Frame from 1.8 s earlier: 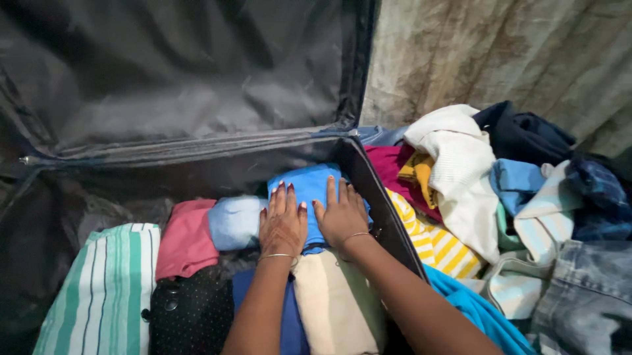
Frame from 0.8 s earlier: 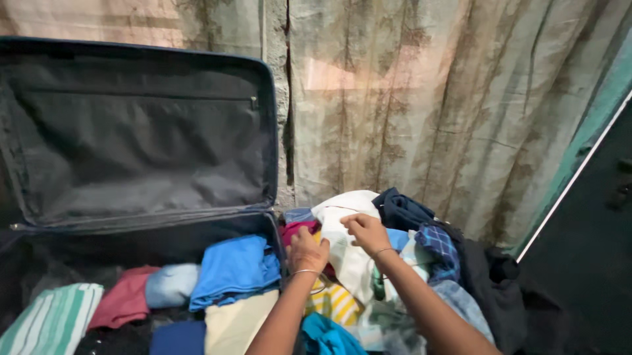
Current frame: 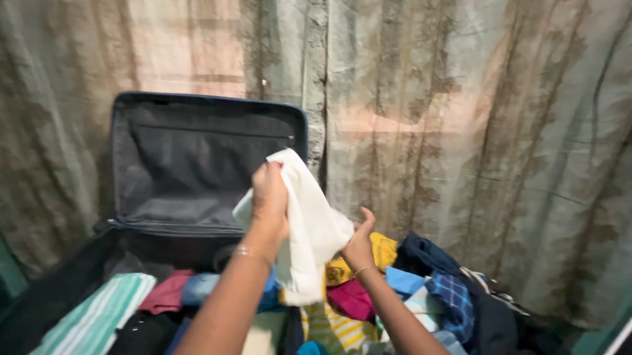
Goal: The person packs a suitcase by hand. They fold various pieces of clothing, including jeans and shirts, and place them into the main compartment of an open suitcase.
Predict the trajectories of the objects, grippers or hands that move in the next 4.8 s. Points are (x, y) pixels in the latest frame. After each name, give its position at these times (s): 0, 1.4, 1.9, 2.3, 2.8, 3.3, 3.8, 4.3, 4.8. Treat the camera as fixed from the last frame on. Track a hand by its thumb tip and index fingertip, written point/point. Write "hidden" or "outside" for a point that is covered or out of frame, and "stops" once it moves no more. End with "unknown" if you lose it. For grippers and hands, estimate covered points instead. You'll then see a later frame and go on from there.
white top with yellow trim: (304, 225) (420, 239) (383, 291) (373, 268) (329, 270) (323, 263) (311, 164) (333, 199) (343, 212)
left hand: (275, 163)/(290, 165) (344, 240)/(342, 237) (392, 205)/(377, 195) (290, 192)/(297, 183) (295, 187)/(280, 160) (281, 184)/(315, 192) (263, 54)/(273, 49) (255, 91)/(273, 96) (315, 117)/(314, 133)
right hand: (333, 233)/(359, 213) (484, 182)/(477, 173) (376, 245)/(366, 208) (370, 217)/(364, 204) (281, 178)/(278, 177) (294, 164)/(293, 148) (389, 40)/(372, 59) (384, 92)/(385, 81) (357, 127)/(384, 114)

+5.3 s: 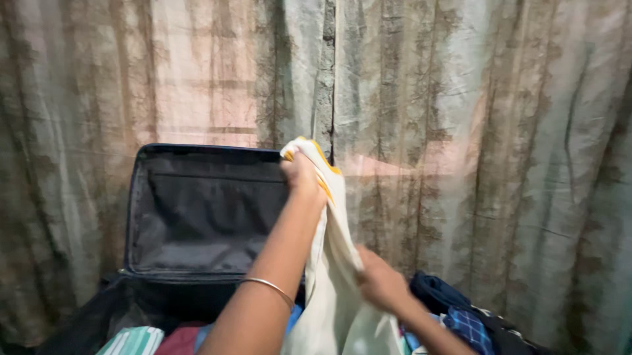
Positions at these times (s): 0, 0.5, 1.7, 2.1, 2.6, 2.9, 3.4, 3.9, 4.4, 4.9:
white top with yellow trim: (334, 271) (346, 288) (354, 295) (354, 283) (361, 289) (337, 285) (341, 282) (351, 287) (364, 286) (353, 278)
left hand: (300, 146)/(305, 139) (288, 178)/(305, 185) (336, 230)/(343, 233) (341, 226)/(338, 226) (353, 246)/(350, 233) (323, 218)/(319, 217) (320, 207)/(318, 207) (328, 208)/(324, 204) (353, 252)/(361, 249) (334, 243)/(342, 241)
right hand: (364, 281)/(356, 251) (358, 296)/(346, 262) (378, 239)/(370, 242) (380, 246)/(379, 233) (377, 236)/(375, 228) (386, 315)/(372, 276) (374, 276)/(364, 271) (364, 257)/(353, 256) (386, 231)/(367, 235) (386, 250)/(370, 248)

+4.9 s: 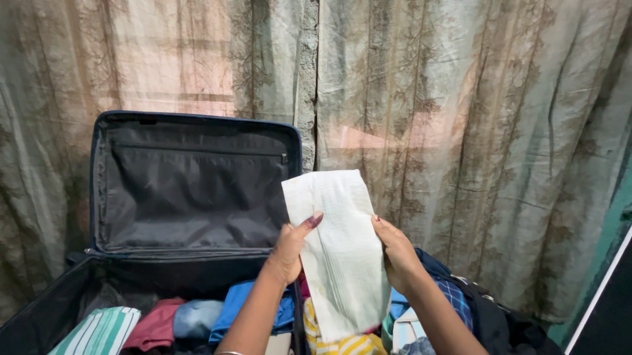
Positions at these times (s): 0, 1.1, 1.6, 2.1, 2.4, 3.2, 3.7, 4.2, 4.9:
white top with yellow trim: (338, 251) (347, 259) (339, 238) (344, 241) (352, 207) (342, 219) (346, 225) (357, 242) (291, 261)
left hand: (319, 217)/(327, 214) (339, 250)/(342, 238) (321, 239)/(309, 217) (322, 218)/(321, 204) (350, 232)/(340, 212) (330, 243)/(331, 224) (326, 221)/(335, 219) (339, 227)/(348, 235) (276, 259)/(273, 257)
right hand: (373, 223)/(357, 220) (361, 249)/(354, 238) (357, 259)/(360, 238) (357, 249)/(365, 218) (353, 233)/(361, 211) (341, 243)/(325, 207) (332, 242)/(336, 223) (370, 234)/(365, 234) (309, 261)/(311, 264)

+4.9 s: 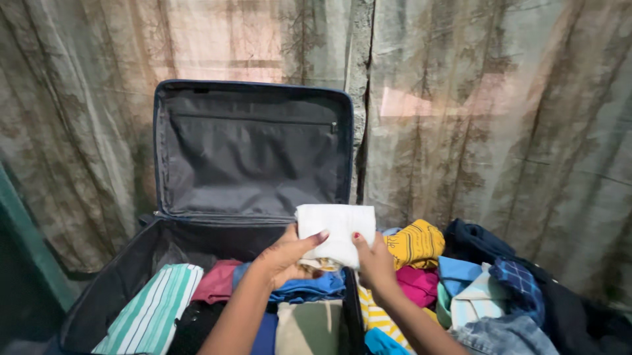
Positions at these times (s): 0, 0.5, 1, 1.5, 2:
white top with yellow trim: (336, 234) (262, 250) (251, 257) (250, 260) (248, 254)
left hand: (321, 232)/(317, 228) (241, 248)/(228, 240) (230, 266)/(236, 254) (245, 269)/(239, 256) (242, 260)/(239, 248)
right hand: (354, 235)/(355, 237) (282, 254)/(286, 258) (269, 266)/(267, 253) (245, 266)/(262, 250) (252, 264)/(262, 251)

